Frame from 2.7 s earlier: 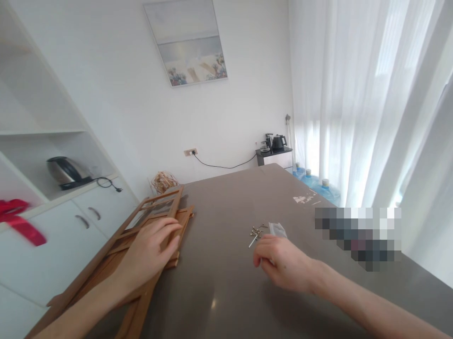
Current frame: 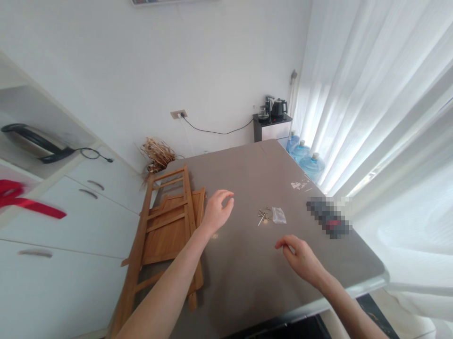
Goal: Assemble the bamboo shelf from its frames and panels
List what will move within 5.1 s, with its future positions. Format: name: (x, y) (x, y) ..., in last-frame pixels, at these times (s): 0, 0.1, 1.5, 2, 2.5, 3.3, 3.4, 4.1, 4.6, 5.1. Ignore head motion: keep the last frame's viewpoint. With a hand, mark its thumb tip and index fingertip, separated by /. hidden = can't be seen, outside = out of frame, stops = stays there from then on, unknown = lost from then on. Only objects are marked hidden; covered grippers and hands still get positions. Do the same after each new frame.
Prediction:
left hand: (231, 201)/(235, 198) (231, 205)/(233, 202) (237, 236)/(233, 223) (237, 237)/(232, 225) (235, 242)/(231, 229) (232, 241)/(228, 226) stops
right hand: (287, 249)/(277, 250) (275, 231)/(265, 230) (251, 216)/(248, 213) (251, 219)/(248, 215) (249, 223)/(247, 220) (247, 221)/(244, 218) stops

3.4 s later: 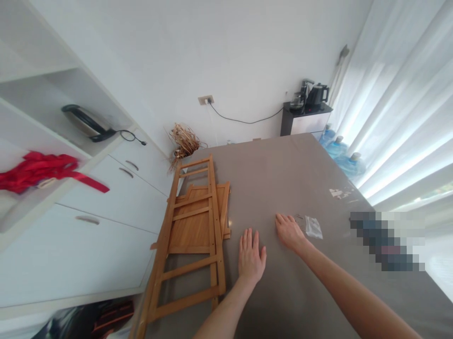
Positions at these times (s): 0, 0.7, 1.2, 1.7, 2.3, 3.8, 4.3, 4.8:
bamboo ladder-like side frame: (190, 223) (190, 223) (190, 223) (190, 223) (190, 223) (236, 202) (260, 201) (263, 216)
left hand: (262, 249)/(258, 232) (262, 249)/(257, 232) (261, 249)/(257, 232) (259, 248)/(256, 233) (182, 245)/(180, 243) (206, 223)/(205, 224) unknown
right hand: (279, 229)/(275, 223) (280, 229)/(275, 224) (280, 229)/(275, 224) (280, 229)/(274, 224) (245, 237)/(240, 231) (267, 225)/(268, 219) (296, 229)/(294, 223) (295, 237)/(294, 231)

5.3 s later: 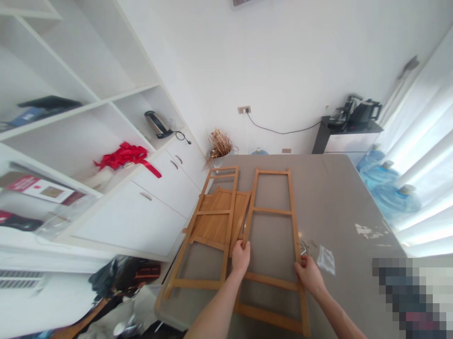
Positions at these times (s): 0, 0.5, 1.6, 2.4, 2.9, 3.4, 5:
bamboo ladder-like side frame: (210, 225) (210, 225) (209, 225) (207, 219) (226, 184) (257, 203) (267, 196)
left hand: (247, 243)/(246, 244) (248, 252)/(244, 247) (230, 262)/(228, 253) (219, 258)/(216, 261) (201, 223)/(210, 229) (219, 235)/(228, 240) (270, 248)/(269, 258)
right hand: (298, 264)/(300, 258) (297, 267)/(300, 260) (297, 270)/(300, 266) (296, 271)/(298, 268) (297, 259)/(297, 256) (299, 239)/(284, 240) (290, 227)/(279, 223)

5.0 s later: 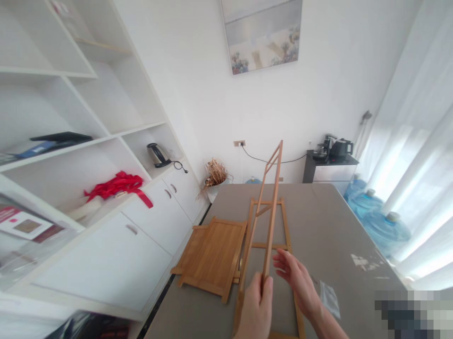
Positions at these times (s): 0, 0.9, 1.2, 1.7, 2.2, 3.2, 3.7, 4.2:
bamboo ladder-like side frame: (264, 226) (264, 226) (285, 241) (304, 245) (322, 233) (323, 217) (322, 222) (322, 222)
left hand: (270, 279)/(270, 291) (277, 288)/(274, 290) (281, 269)/(286, 281) (273, 256)/(283, 267) (294, 265)/(295, 267) (282, 251)/(282, 253) (267, 255)/(268, 255) (208, 282)/(204, 285)
right hand: (287, 256)/(277, 254) (275, 249)/(268, 249) (285, 243)/(278, 240) (329, 274)/(331, 285) (350, 247)/(353, 256) (350, 231)/(351, 234) (333, 231)/(335, 228) (261, 283)/(258, 280)

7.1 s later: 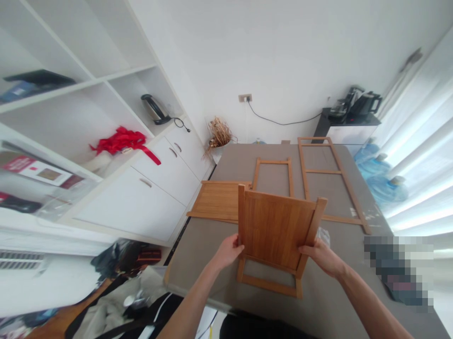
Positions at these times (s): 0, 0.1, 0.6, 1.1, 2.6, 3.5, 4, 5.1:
bamboo shelf panel: (276, 232) (276, 234) (277, 243) (274, 245) (287, 225) (277, 226) (272, 235) (283, 235)
left hand: (244, 249)/(248, 241) (244, 250)/(249, 245) (243, 258)/(248, 255) (240, 261)/(245, 258) (247, 211)/(249, 209) (246, 242)/(252, 236) (241, 250)/(246, 246) (242, 241)/(246, 239)
right hand: (300, 251)/(291, 239) (301, 255)/(292, 243) (303, 265)/(293, 258) (300, 267)/(289, 257) (303, 242)/(297, 235) (300, 244)/(294, 236) (298, 255)/(292, 253) (305, 253)/(302, 250)

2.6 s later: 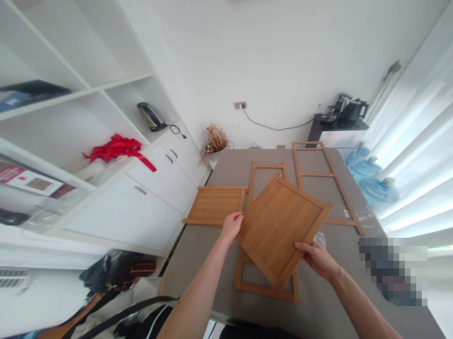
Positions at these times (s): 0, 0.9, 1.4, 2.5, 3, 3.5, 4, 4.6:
bamboo shelf panel: (282, 229) (272, 230) (267, 239) (278, 239) (288, 244) (289, 253) (277, 247) (249, 215)
left hand: (243, 216)/(245, 214) (242, 247)/(248, 241) (238, 255)/(242, 252) (238, 246)/(242, 244) (236, 241)/(241, 239) (236, 215)/(240, 211) (238, 216)/(245, 218) (223, 218)/(223, 210)
right hand: (297, 245)/(291, 239) (294, 247)/(289, 239) (293, 258)/(287, 256) (299, 255)/(296, 253) (300, 253)/(294, 246) (309, 245)/(300, 231) (304, 238)/(296, 225) (281, 225)/(279, 220)

